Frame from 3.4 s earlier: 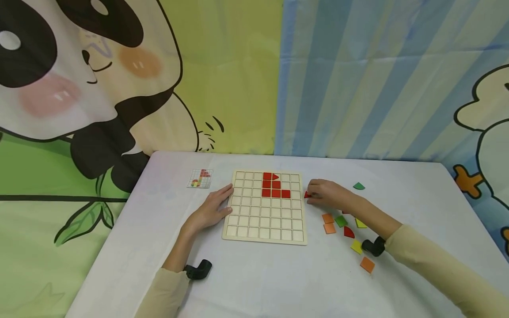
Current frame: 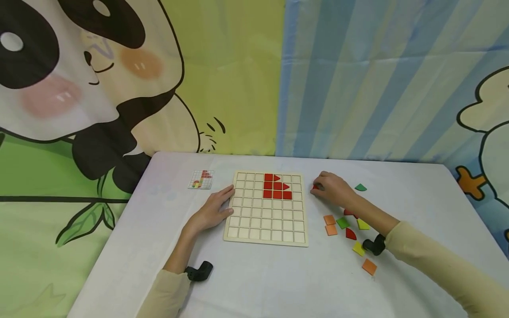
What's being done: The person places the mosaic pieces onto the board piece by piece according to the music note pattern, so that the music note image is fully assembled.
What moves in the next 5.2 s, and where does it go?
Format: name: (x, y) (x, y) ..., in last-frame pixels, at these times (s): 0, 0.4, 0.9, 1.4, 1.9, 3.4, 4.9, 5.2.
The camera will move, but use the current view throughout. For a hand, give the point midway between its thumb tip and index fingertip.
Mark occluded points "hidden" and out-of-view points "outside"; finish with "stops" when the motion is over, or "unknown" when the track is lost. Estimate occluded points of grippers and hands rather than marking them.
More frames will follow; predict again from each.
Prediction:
red triangle tile: (316, 186) (304, 190) (298, 195) stops
orange square tile: (329, 220) (329, 220) (329, 220) (329, 220) (329, 220) (314, 208) (267, 203) (267, 203)
right hand: (311, 191) (298, 195) (294, 198) (292, 198) (294, 198) (314, 213) (269, 207) (303, 214)

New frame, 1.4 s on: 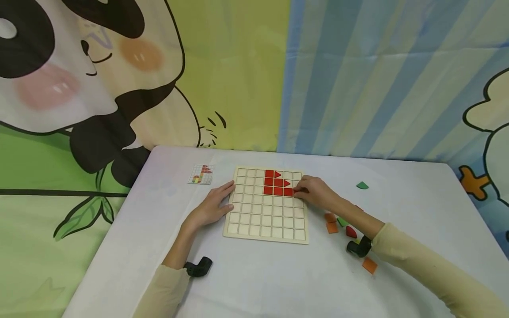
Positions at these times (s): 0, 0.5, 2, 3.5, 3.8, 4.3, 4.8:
orange square tile: (330, 217) (330, 217) (315, 206) (268, 200) stops
right hand: (293, 196) (295, 196) (315, 211) (269, 204) (304, 212) (355, 224) (350, 229)

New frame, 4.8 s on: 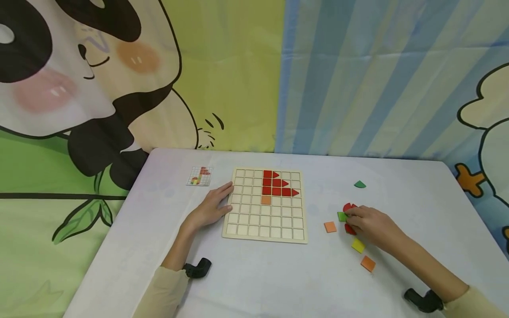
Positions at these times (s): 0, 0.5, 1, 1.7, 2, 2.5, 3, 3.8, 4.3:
green square tile: (342, 216) (341, 214) (339, 212) (267, 211) stops
right hand: (348, 228) (348, 227) (342, 222) (266, 216) (268, 217) (266, 217) (277, 214) (351, 214) (334, 230)

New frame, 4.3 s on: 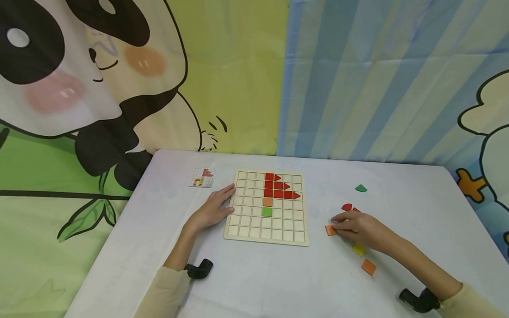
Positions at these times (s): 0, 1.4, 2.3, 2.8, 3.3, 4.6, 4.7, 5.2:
orange square tile: (331, 231) (266, 223) stops
red quarter-circle tile: (350, 232) (350, 232) (350, 232) (350, 232) (350, 232) (340, 231) (336, 230) (295, 238)
right hand: (335, 232) (267, 227) (264, 228) (279, 227) (344, 232) (336, 235) (333, 235) (292, 242)

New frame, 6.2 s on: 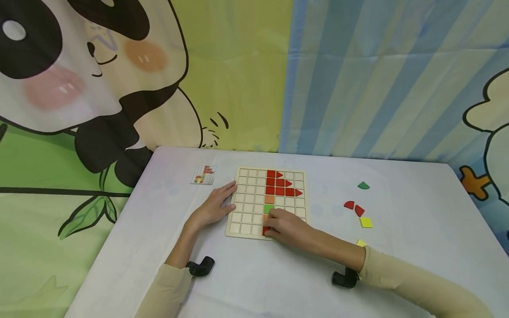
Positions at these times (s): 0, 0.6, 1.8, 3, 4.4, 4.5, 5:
yellow square tile: (361, 243) (361, 243) hidden hidden (362, 246) (362, 246) (321, 240)
right hand: (263, 234) (263, 234) (267, 236) (297, 243) (362, 255) (362, 255) (323, 246)

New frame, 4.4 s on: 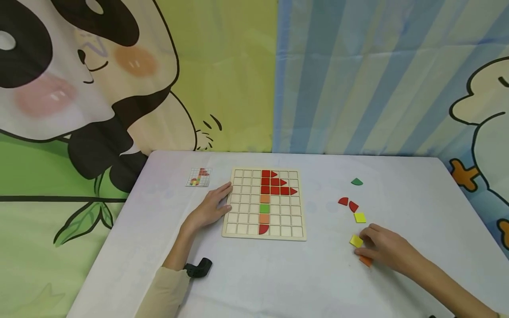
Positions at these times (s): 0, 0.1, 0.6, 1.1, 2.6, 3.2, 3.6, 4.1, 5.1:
yellow square tile: (356, 241) (357, 241) (316, 237) (266, 230) (251, 230) stops
yellow square tile: (360, 217) (360, 217) (360, 217) (360, 217) (360, 217) (360, 217) (360, 218) (360, 218) (295, 211)
right hand: (357, 250) (357, 250) (318, 243) (269, 233) (253, 237) (256, 236) (318, 224) (357, 224) (293, 217)

